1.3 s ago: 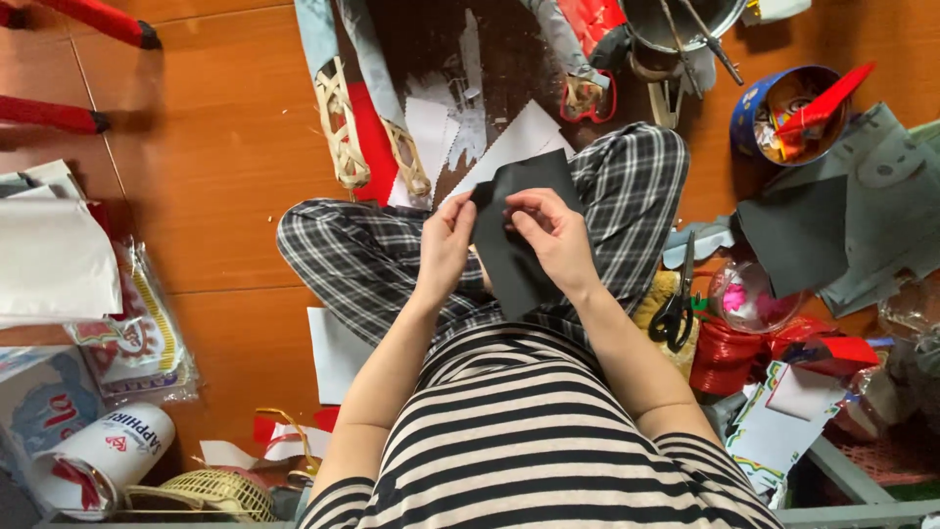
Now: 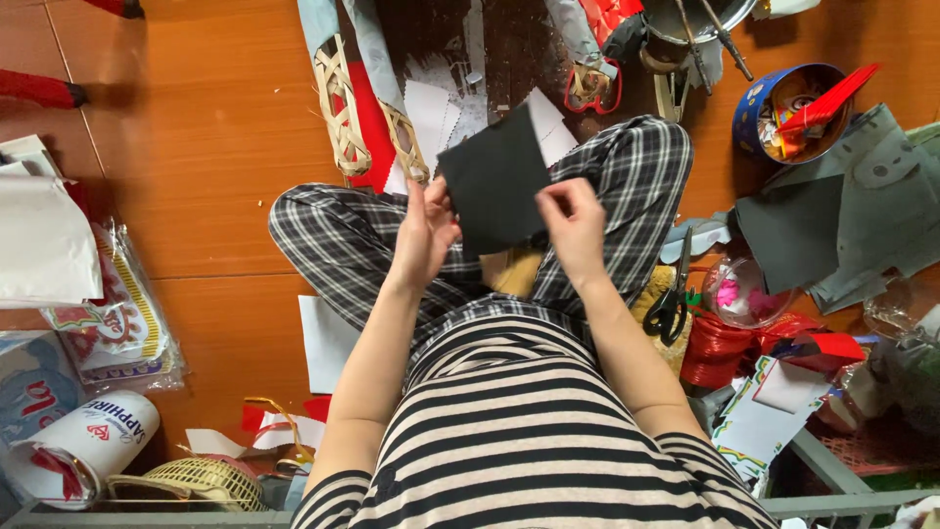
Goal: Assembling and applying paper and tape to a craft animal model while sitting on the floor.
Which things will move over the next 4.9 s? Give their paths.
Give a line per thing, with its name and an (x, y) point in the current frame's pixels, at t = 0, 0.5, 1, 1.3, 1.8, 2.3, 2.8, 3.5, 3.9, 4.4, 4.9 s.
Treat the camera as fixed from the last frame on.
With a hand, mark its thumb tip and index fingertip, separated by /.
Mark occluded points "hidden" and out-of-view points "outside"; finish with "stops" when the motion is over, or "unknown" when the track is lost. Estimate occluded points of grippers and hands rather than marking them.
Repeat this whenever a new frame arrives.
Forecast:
black paper sheet: (496, 182) (482, 158) (500, 178) (503, 200) (499, 187) (515, 204) (418, 216) (397, 195) (409, 170) (408, 167) (385, 202)
second black paper sheet: hidden hidden hidden hidden (734, 216) (810, 240) stops
left hand: (412, 179)/(463, 167) (495, 228)/(488, 170) (486, 225)/(495, 175) (494, 216)/(485, 176) (466, 201)/(432, 162) (471, 194)/(466, 173) (375, 216)/(366, 196) (344, 184)/(371, 169) (366, 164)/(381, 157) (350, 172)/(376, 159) (350, 207)/(357, 193)
right hand: (544, 195)/(548, 193) (500, 205)/(495, 181) (507, 196)/(510, 182) (523, 191)/(528, 179) (818, 246)/(829, 239) (758, 221)/(768, 212) (456, 204)/(447, 190) (372, 157)/(360, 143) (386, 148)/(380, 140) (462, 129)/(466, 124) (594, 74)/(595, 98)

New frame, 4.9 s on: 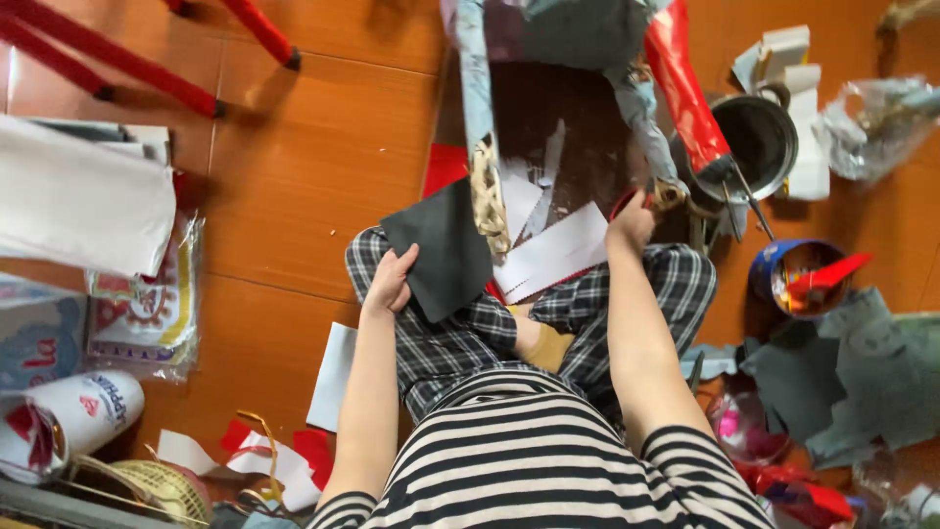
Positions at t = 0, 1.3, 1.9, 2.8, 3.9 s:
black paper sheet: (444, 247) (515, 277) (500, 272) (499, 219) (504, 211)
red-handled scissors: (632, 198) (530, 217) (659, 210) stops
left hand: (414, 243)/(421, 233) (480, 242)/(495, 237) (483, 249)/(491, 236) (468, 228)/(499, 222) (508, 224)/(505, 209)
right hand: (639, 194)/(634, 213) (536, 218)/(535, 209) (600, 191)/(618, 178) (543, 287)/(524, 237) (522, 186)/(531, 185)

